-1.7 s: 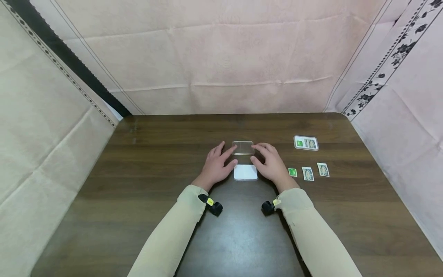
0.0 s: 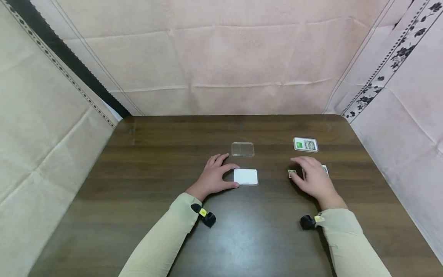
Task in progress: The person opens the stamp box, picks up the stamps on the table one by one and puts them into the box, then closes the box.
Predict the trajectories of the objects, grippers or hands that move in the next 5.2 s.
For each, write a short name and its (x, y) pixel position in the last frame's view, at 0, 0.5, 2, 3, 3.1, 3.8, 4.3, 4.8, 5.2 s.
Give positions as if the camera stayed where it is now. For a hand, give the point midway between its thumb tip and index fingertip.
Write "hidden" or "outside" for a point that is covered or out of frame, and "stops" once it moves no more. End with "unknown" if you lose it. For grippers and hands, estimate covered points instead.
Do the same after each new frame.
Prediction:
white stamp with oval picture: (308, 175) (308, 175) (308, 173) (295, 163) (291, 163) (261, 170) (253, 172) (250, 174) (248, 176)
right hand: (289, 166) (305, 168) (307, 174) (297, 162) (293, 163) (264, 169) (255, 171) (251, 173) (250, 175)

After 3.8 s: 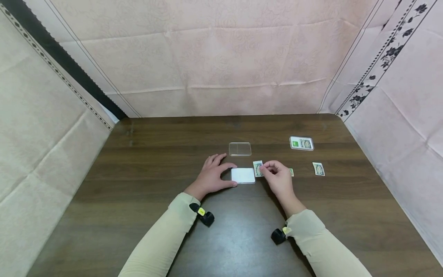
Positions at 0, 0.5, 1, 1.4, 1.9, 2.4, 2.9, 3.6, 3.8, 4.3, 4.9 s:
white stamp with oval picture: (258, 168) (250, 171) (247, 173) stops
right hand: (261, 168) (252, 170) (248, 172) (247, 174) (247, 174) (246, 174) (247, 174) (246, 174) (246, 174) (246, 174) (269, 162)

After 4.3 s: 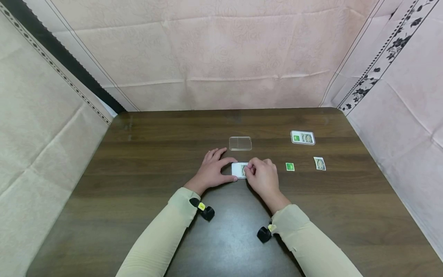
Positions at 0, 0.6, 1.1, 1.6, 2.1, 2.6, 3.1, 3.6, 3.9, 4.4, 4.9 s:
white stamp with oval picture: (320, 163) (320, 163) (320, 163) (320, 163) (319, 162) (320, 161) (315, 156) (296, 154) (280, 155) (260, 160) (252, 166)
right hand: (246, 169) (270, 157) (315, 155) (321, 163) (319, 163) (322, 157) (317, 152) (298, 150) (283, 151) (261, 157) (252, 160)

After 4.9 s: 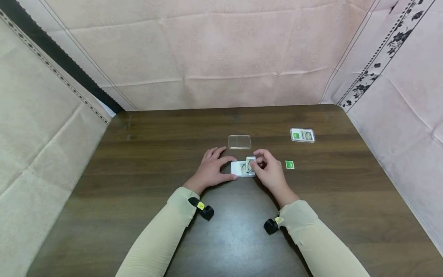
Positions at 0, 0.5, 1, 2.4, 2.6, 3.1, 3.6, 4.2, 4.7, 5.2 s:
small green stamp: (289, 165) (289, 165) (289, 165) (289, 165) (289, 165) (290, 164) (289, 163) (284, 160) (273, 156) (251, 157)
right hand: (251, 159) (249, 160) (248, 163) (272, 156) (286, 157) (290, 166) (289, 164) (284, 159) (275, 151) (253, 154)

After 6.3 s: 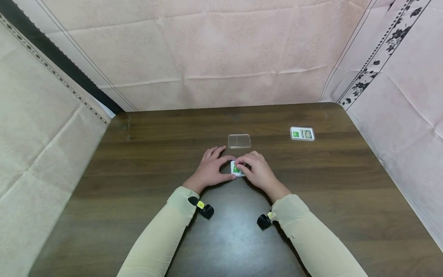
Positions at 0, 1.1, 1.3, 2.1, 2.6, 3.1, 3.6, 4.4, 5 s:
clear plastic box lid: (239, 141) (239, 141) (239, 141) (239, 141) (239, 141) (239, 141) (239, 142) (239, 145) (242, 156)
left hand: (234, 168) (233, 167) (233, 167) (234, 167) (233, 166) (226, 148) (230, 142) (232, 144) (235, 155)
right hand: (234, 165) (232, 167) (232, 166) (233, 168) (233, 164) (248, 142) (244, 140) (243, 143) (247, 154)

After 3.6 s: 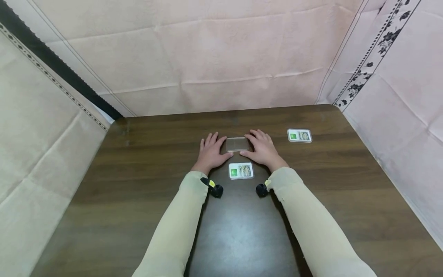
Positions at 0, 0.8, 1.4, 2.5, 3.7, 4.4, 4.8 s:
clear plastic box lid: (237, 145) (237, 148) (240, 158) (241, 169) (241, 170) (240, 166) (239, 158)
white stamp box base: (241, 171) (241, 171) (241, 171) (241, 171) (241, 171) (240, 167) (239, 159)
white stamp with oval picture: (242, 171) (242, 171) (242, 171) (242, 171) (242, 171) (241, 167) (240, 159)
white stamp with oval picture: (246, 171) (246, 171) (246, 171) (246, 171) (247, 170) (245, 166) (245, 158)
small green stamp: (234, 172) (234, 172) (234, 172) (234, 172) (234, 171) (233, 168) (232, 159)
left hand: (228, 144) (230, 147) (233, 158) (234, 171) (233, 172) (232, 167) (231, 157)
right hand: (241, 143) (241, 146) (245, 156) (246, 169) (245, 170) (244, 165) (244, 156)

